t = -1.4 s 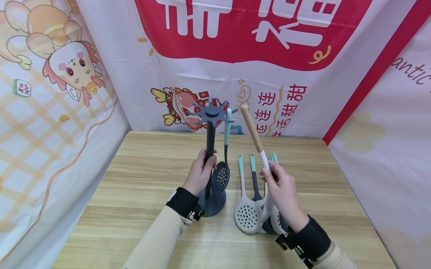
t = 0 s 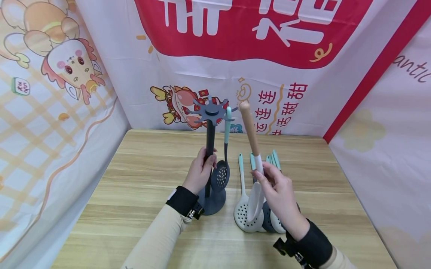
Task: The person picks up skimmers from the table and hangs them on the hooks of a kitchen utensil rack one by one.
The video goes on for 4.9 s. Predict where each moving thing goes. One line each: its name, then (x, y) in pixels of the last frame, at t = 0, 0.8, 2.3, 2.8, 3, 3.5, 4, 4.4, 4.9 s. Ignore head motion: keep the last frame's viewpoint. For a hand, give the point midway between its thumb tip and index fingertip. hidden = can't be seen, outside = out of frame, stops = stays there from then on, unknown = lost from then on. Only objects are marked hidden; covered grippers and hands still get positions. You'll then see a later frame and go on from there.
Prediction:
white skimmer with wooden handle: (259, 162) (256, 166) (246, 167) (240, 164) (238, 164) (232, 162) (229, 160) stops
right hand: (252, 167) (250, 172) (241, 174) (235, 172) (232, 173) (227, 173) (227, 173) (229, 173) (236, 176)

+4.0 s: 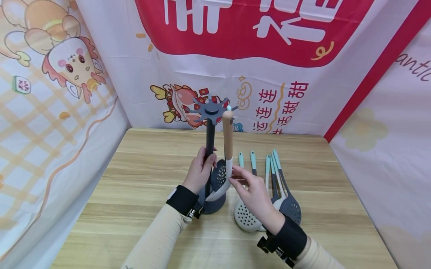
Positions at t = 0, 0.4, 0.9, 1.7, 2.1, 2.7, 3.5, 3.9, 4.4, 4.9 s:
right hand: (227, 171) (228, 172) (236, 175) (252, 178) (262, 175) (276, 176) (281, 182) (282, 183) (285, 184) (289, 184)

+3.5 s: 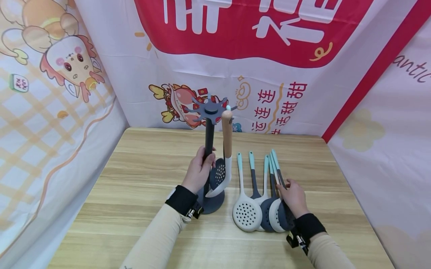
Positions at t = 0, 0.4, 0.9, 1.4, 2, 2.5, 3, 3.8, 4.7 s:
dark gray skimmer with teal handle: (284, 185) (283, 185) (285, 185) (289, 184) (286, 180) (283, 177) (281, 175) (278, 168) (275, 166)
right hand: (280, 182) (280, 184) (284, 184) (287, 184) (281, 177) (277, 173) (276, 172) (273, 167) (270, 167)

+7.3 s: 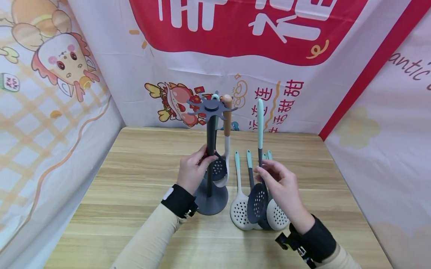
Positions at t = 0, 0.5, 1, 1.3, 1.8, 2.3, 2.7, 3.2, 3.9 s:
dark gray skimmer with teal handle: (261, 159) (257, 159) (254, 158) (254, 158) (253, 158) (254, 159) (252, 160) stops
right hand: (255, 165) (251, 164) (250, 164) (249, 164) (248, 164) (249, 164) (247, 165) stops

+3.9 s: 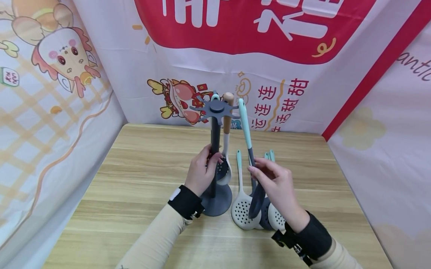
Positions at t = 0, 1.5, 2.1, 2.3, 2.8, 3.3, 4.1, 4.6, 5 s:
dark gray skimmer with teal handle: (252, 158) (238, 160) (233, 158) (232, 157) (233, 156) stops
right hand: (248, 165) (233, 166) (227, 163) (226, 161) (227, 157) (227, 157) (247, 166) (257, 171) (266, 174)

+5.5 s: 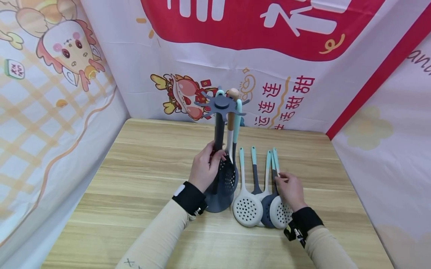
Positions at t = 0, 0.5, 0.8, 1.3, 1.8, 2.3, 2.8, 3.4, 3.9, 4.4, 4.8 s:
white skimmer with teal handle: (281, 183) (281, 183) (280, 183) (281, 183) (281, 183) (281, 182) (282, 179) (280, 172) (276, 169) stops
right hand: (274, 174) (277, 177) (277, 178) (277, 180) (273, 179) (275, 178) (277, 175) (274, 169) (270, 167) (268, 167) (266, 166)

